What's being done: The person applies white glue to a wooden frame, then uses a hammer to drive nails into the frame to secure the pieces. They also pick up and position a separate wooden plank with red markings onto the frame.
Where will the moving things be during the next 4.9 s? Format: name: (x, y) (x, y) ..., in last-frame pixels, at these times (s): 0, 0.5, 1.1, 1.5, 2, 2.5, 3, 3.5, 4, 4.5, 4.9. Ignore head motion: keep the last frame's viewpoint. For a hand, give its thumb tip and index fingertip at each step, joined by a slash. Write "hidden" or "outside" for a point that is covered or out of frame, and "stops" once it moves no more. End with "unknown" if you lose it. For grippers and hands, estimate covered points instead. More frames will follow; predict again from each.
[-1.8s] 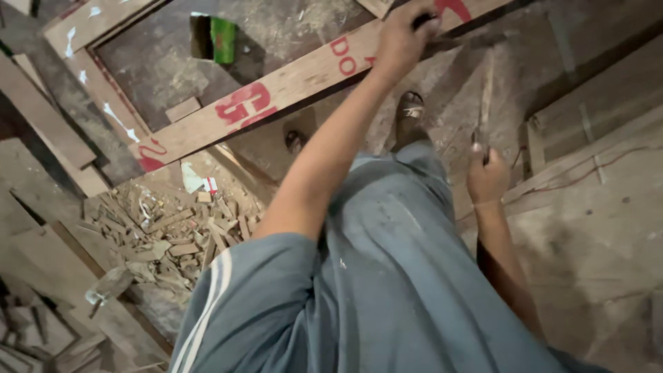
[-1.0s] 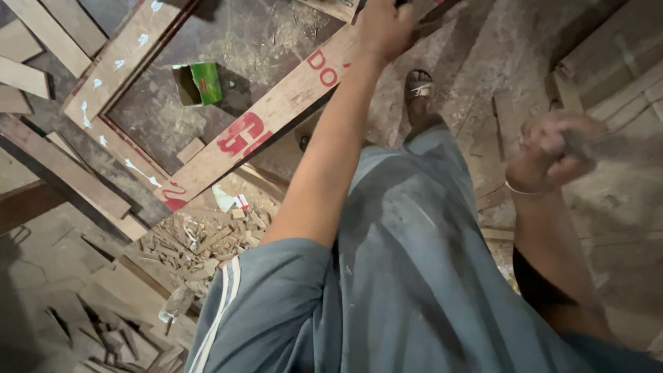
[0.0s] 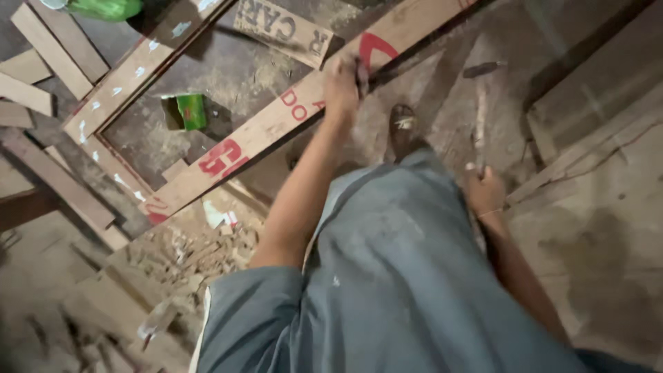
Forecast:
hammer with wooden handle: (482, 112) (539, 84) (476, 44) outside outside (496, 72) (476, 41) (500, 31) (589, 25) (499, 62) (506, 72)
bunch of small dark nails: (362, 75) (404, 73) (412, 3) (402, 23) (396, 88) (398, 21) outside (409, 1) outside (393, 18) (396, 17)
left hand: (350, 58)/(354, 60) (408, 68)/(412, 67) (429, 20)/(429, 13) (412, 29)/(411, 11) (394, 75)/(400, 69) (409, 20)/(411, 9) outside (413, 5)/outside outside (387, 4)/outside (387, 4)/outside
right hand: (471, 162)/(480, 175) (522, 139)/(532, 148) (493, 107)/(509, 109) (560, 101)/(563, 104) (550, 120)/(551, 109) (497, 130)/(511, 133) (486, 108)/(503, 110) (503, 82)/(521, 86) (511, 59)/(524, 65) (499, 127)/(513, 138) (504, 134)/(510, 148)

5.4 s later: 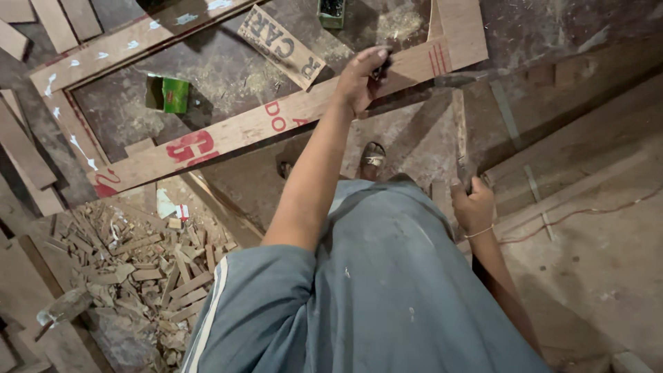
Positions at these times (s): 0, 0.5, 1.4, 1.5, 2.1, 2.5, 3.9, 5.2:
hammer with wooden handle: (460, 126) (446, 107) (433, 91) (440, 89) (585, 162) (477, 105) (432, 104) (415, 99)
bunch of small dark nails: (379, 69) (402, 51) (406, 52) (399, 54) (365, 52) (353, 45) (341, 86) (322, 71)
left hand: (381, 55)/(387, 49) (402, 56)/(403, 49) (402, 60)/(408, 52) (398, 55)/(406, 48) (368, 60)/(366, 45) (362, 49)/(355, 33) (346, 79)/(346, 69) (325, 66)/(326, 58)
right hand: (452, 180)/(459, 190) (451, 165)/(468, 130) (445, 150)/(449, 116) (450, 144)/(466, 114) (466, 138)/(474, 131) (449, 164)/(460, 171) (435, 159)/(447, 161) (406, 138)/(415, 141)

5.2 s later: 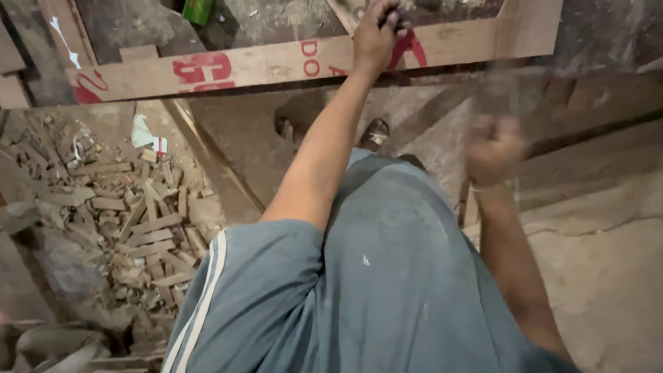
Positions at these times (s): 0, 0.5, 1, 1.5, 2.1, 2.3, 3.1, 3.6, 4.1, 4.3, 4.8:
hammer with wooden handle: (499, 73) (470, 90) (517, 84) (411, 97) (361, 63) (477, 106) (397, 110) (437, 153) (450, 143) (439, 129) (377, 87)
bunch of small dark nails: (387, 17) (389, 29) (394, 27) (309, 40) (320, 40) (313, 20) (314, 26) (323, 8) outside outside (231, 69)
left hand: (393, 11)/(397, 2) (402, 19)/(401, 9) (402, 29)/(404, 18) (313, 42)/(315, 35) (325, 47)/(321, 37) (318, 42)/(314, 15) (322, 31)/(318, 4) outside outside outside (225, 59)/(227, 53)
right hand: (476, 114)/(479, 120) (462, 145)/(472, 155) (480, 146)/(488, 156) (406, 150)/(419, 154) (374, 118)/(391, 123) (383, 113)/(397, 116) (396, 160)/(414, 168) (418, 199)/(434, 198) (428, 189)/(439, 197) (426, 179)/(438, 188) (385, 144)/(400, 143)

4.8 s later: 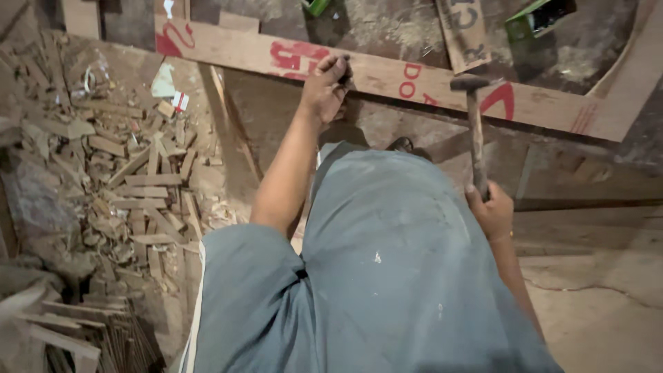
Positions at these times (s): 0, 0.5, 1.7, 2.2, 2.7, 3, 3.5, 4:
hammer with wooden handle: (476, 133) (418, 106) (463, 91) (424, 88) (422, 108) (384, 102) (314, 72) (314, 82)
bunch of small dark nails: (344, 73) (354, 59) (338, 50) (328, 47) (327, 56) (276, 61) (271, 59) (254, 45)
left hand: (343, 62)/(346, 57) (358, 64)/(357, 57) (343, 61)/(347, 51) (337, 44)/(341, 42) (335, 53)/(335, 43) (289, 62)/(289, 56) (270, 56)/(272, 53) (249, 48)/(250, 35)
right hand: (468, 185)/(477, 188) (434, 151)/(445, 153) (438, 142)/(442, 142) (429, 141)/(444, 147) (422, 154)/(438, 160) (401, 146)/(419, 153) (343, 115)/(359, 112) (344, 114)/(356, 111)

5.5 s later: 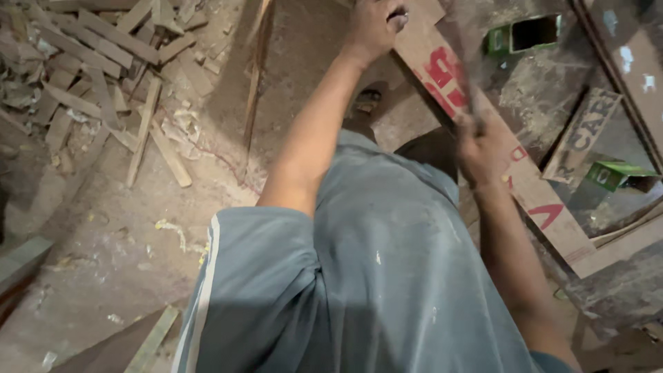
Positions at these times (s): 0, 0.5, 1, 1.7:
hammer with wooden handle: (468, 67) (502, 70) (480, 122) (464, 196)
left hand: (402, 20)/(399, 12) (377, 14)/outside (402, 16)/outside (537, 114)/(535, 114)
right hand: (464, 120)/(476, 104) (480, 117)/(482, 106) (466, 178)/(469, 188) (451, 232)/(456, 237)

